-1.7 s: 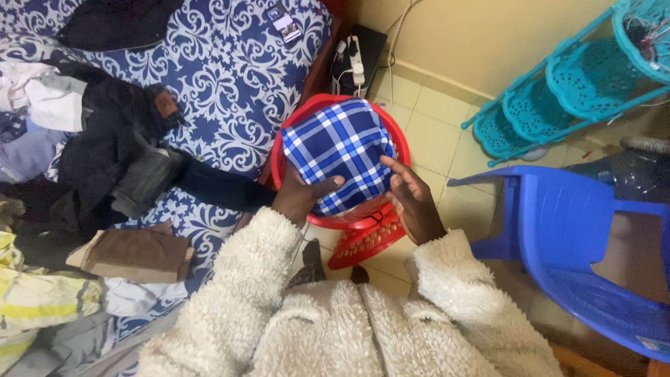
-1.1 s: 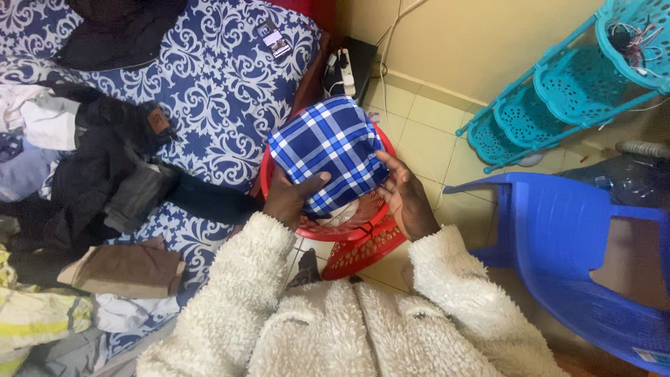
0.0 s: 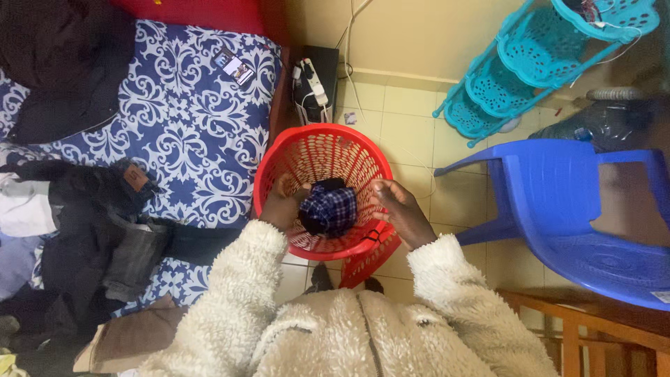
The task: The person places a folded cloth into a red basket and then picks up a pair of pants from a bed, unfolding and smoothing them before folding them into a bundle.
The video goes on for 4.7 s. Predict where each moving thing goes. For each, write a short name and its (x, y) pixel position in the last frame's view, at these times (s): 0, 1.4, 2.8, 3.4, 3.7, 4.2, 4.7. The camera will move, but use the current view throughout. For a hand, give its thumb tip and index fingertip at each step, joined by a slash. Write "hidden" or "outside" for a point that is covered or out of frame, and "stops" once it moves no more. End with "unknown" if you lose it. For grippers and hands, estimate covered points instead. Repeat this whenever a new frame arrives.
left hand: (307, 190)/(296, 177) (298, 306)/(301, 295) outside outside outside outside outside
right hand: (380, 186)/(371, 186) (399, 247)/(372, 251) outside outside (167, 366)/outside outside outside

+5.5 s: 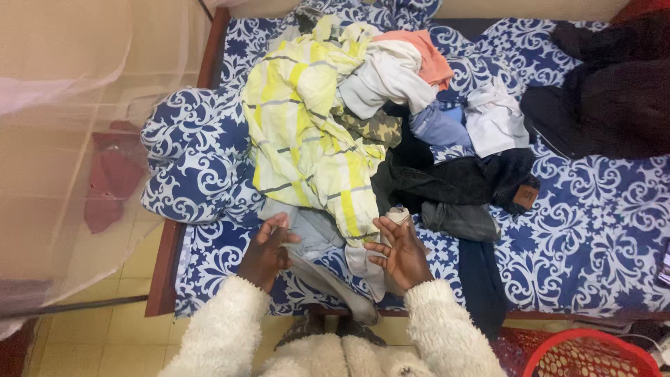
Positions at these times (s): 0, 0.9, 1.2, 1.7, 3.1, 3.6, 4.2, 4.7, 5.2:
yellow and white checked sheet: (306, 131) (306, 131) (305, 130) (302, 126) (299, 137) (291, 151) (302, 146) (294, 157) (312, 169)
left hand: (283, 223)/(287, 218) (260, 214)/(276, 213) (267, 225)/(277, 224) (295, 228)/(304, 222) (311, 247)/(318, 234) (298, 217)/(304, 218) (310, 254)/(314, 234) (286, 204)/(307, 200) (316, 250)/(325, 228)
right hand: (409, 222)/(380, 219) (361, 217)/(357, 217) (351, 218)/(351, 216) (330, 233)/(312, 245) (333, 215)/(331, 195) (323, 255)/(311, 245) (330, 212)/(325, 183) (331, 245)/(318, 232) (328, 203)/(316, 194)

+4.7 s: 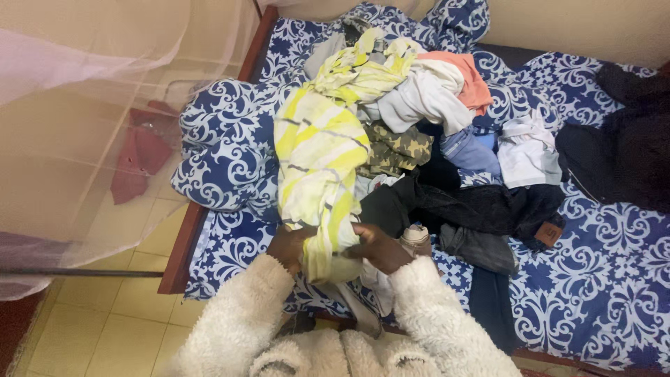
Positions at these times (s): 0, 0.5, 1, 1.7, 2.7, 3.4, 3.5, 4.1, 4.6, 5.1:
yellow and white checked sheet: (322, 162) (337, 176) (329, 173) (331, 199) (313, 212) (281, 223) (274, 217) (213, 215) (229, 202) (226, 212)
left hand: (310, 209)/(331, 208) (332, 260)/(343, 238) (312, 204)/(314, 203) (333, 238)/(330, 204) (286, 231)/(312, 242) (265, 256)/(261, 221) (257, 252)/(252, 219) (206, 264)/(192, 225) (210, 253)/(176, 237) (252, 255)/(251, 241)
right hand: (347, 257)/(336, 241) (352, 215)/(340, 204) (345, 234)/(335, 213) (377, 218)/(365, 224) (306, 260)/(318, 223) (330, 256)/(330, 259) (323, 255)/(308, 260) (238, 233)/(248, 210) (242, 241)/(264, 225) (297, 251)/(288, 250)

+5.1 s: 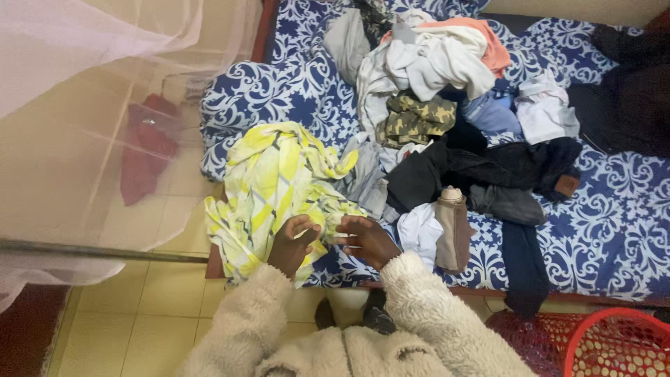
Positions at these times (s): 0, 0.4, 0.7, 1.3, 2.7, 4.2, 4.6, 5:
light grey pants: (363, 183) (363, 183) (363, 183) (363, 183) (363, 183) (367, 188) (380, 222) (407, 268)
left hand: (316, 229)/(307, 219) (305, 215)/(316, 207) (294, 202)/(312, 195) (325, 196)/(353, 200) (296, 198)/(313, 191) (308, 201)/(327, 208) (340, 214)/(352, 222) (395, 267)/(394, 249)
right hand: (358, 220)/(346, 222) (378, 231)/(374, 227) (401, 223)/(394, 217) (446, 224)/(434, 221) (389, 209)/(378, 208) (389, 177)/(384, 183) (386, 246)/(394, 258) (407, 313)/(421, 326)

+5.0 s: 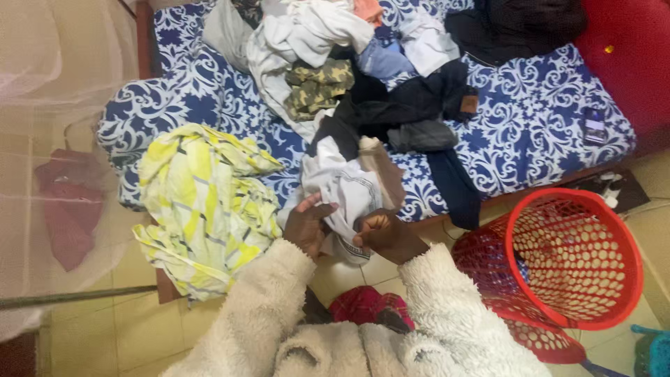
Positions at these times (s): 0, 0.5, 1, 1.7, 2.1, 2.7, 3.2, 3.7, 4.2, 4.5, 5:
light grey pants: (340, 199) (415, 241) (460, 296) (476, 284) (493, 271) (522, 261) (512, 260) (517, 262) (547, 251) (535, 273) (523, 252)
left hand: (331, 203)/(329, 190) (396, 246)/(388, 218) (447, 279)/(452, 259) (452, 320)/(467, 309) (495, 284)/(482, 251) (504, 248)/(504, 236) (501, 257)/(508, 242) (460, 253)/(454, 240) (485, 223)/(476, 230) (498, 211)/(504, 229) (520, 229)/(512, 208)
right hand: (353, 238)/(369, 244) (463, 235)/(448, 236) (495, 249)/(457, 252) (506, 276)/(489, 248) (512, 266)/(510, 244) (545, 266)/(548, 232) (537, 259)/(536, 245) (588, 246)/(581, 240) (561, 255)/(558, 245) (541, 273)/(537, 265) (514, 276)/(509, 265)

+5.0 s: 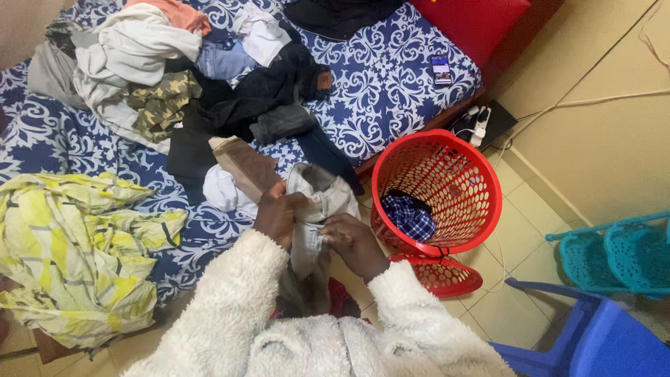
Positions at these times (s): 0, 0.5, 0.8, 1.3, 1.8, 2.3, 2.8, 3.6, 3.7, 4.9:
light grey pants: (316, 218) (323, 209) (321, 225) (309, 221) (312, 224) (337, 222) (323, 230) (321, 228) (321, 227) (321, 206)
left hand: (305, 199)/(303, 181) (281, 218)/(293, 192) (287, 228)/(290, 207) (227, 224)/(222, 222) (237, 249)/(222, 232) (292, 240)/(286, 220) (251, 224)/(250, 210) (233, 214)/(230, 210) (227, 216)/(225, 213) (219, 224)/(235, 228)
right hand: (328, 242)/(323, 233) (376, 199)/(373, 205) (366, 208)/(362, 209) (398, 185)/(398, 181) (378, 173)/(380, 160) (384, 165)/(387, 152) (410, 172)/(415, 163) (402, 174)/(403, 162) (385, 170)/(388, 164) (389, 166)/(393, 148)

